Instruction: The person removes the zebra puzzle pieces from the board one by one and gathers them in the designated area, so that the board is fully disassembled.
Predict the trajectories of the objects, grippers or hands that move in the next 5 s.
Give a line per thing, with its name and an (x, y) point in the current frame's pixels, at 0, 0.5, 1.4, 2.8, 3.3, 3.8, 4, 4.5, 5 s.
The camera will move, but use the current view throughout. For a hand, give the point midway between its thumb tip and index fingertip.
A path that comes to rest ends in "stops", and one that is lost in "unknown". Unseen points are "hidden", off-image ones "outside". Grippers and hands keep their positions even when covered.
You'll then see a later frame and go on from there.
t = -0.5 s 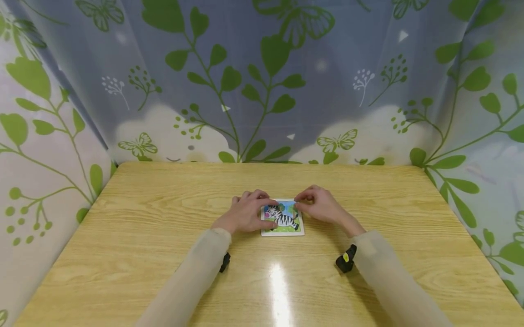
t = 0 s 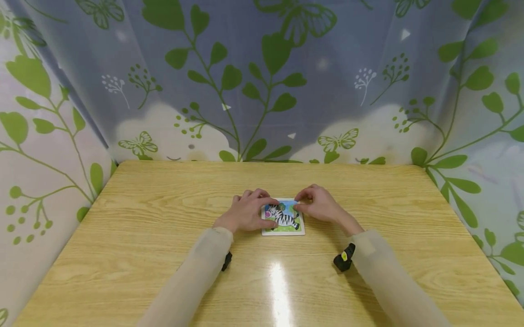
blue sky and tree corner puzzle piece: (292, 206) (291, 206) (292, 205) (291, 204) (296, 201) (316, 199) (321, 197) (328, 193) (329, 194)
right hand: (294, 203) (293, 203) (294, 202) (293, 200) (298, 198) (316, 195) (323, 193) (329, 190) (322, 193)

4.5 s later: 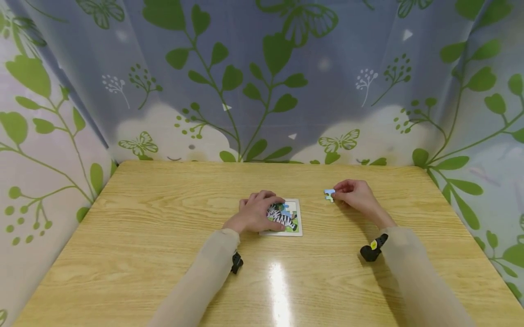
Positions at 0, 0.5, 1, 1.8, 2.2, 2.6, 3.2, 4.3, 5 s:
zebra tail puzzle piece: (292, 217) (292, 217) (292, 217) (292, 216) (292, 216) (292, 216) (293, 216) (296, 214) (333, 200)
right hand: (330, 191) (323, 194) (297, 210) (293, 212) (293, 212) (293, 212) (293, 212) (302, 206) (335, 197)

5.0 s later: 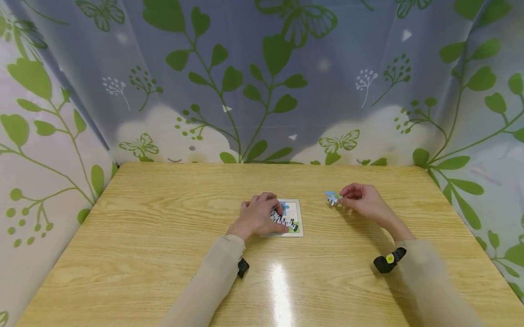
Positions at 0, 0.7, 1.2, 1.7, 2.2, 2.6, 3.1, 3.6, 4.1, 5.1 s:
zebra tail puzzle piece: (333, 201) (346, 194) stops
right hand: (336, 197) (347, 190) (345, 190) (333, 199) (307, 214) (293, 221) (292, 222) (292, 221) (293, 220) (298, 215)

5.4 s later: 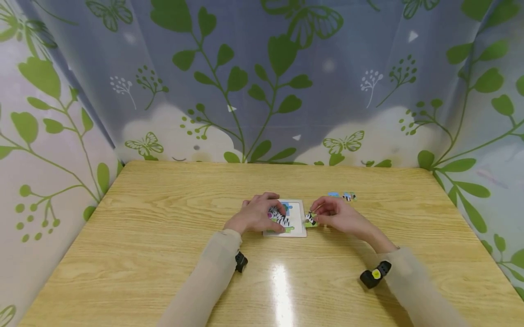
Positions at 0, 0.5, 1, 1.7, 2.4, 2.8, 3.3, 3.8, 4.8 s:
zebra hind leg and grass corner puzzle piece: (310, 220) (339, 213) (362, 202) (366, 195) stops
left hand: (283, 221) (283, 221) (283, 221) (283, 220) (278, 205) stops
right hand: (311, 212) (337, 204) (359, 195) (363, 189) (323, 199) (302, 204) (292, 205) stops

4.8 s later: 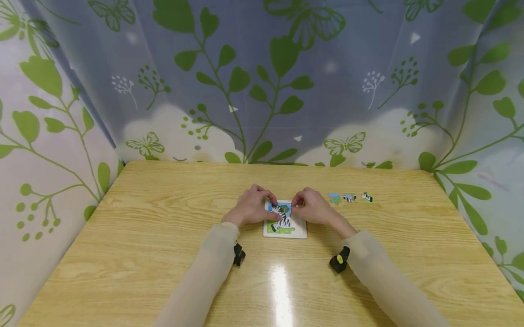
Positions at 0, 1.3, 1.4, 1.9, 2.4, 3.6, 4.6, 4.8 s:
sky and zebra mane puzzle piece: (284, 208) (284, 208) (284, 209) (284, 209) (284, 208) (331, 214) stops
right hand: (292, 206) (290, 206) (290, 206) (292, 207) (290, 205) (332, 208) (331, 205) (316, 206)

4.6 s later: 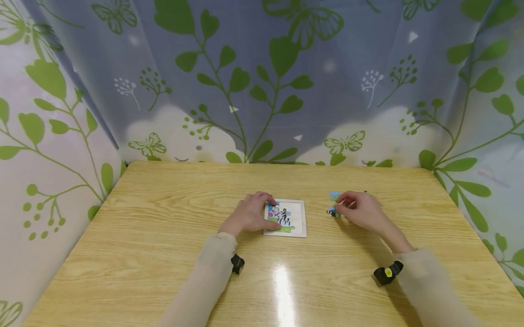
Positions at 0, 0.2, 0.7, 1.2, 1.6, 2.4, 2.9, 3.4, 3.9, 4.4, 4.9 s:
striped zebra body puzzle piece: (284, 217) (284, 217) (284, 217) (284, 216) (283, 217) (284, 216) (291, 213) (309, 210) (334, 209) (351, 211) (358, 211)
right hand: (332, 203) (317, 204) (291, 209) (284, 212) (283, 212) (286, 210) (292, 205) (309, 202) (332, 201) (349, 203) (355, 205)

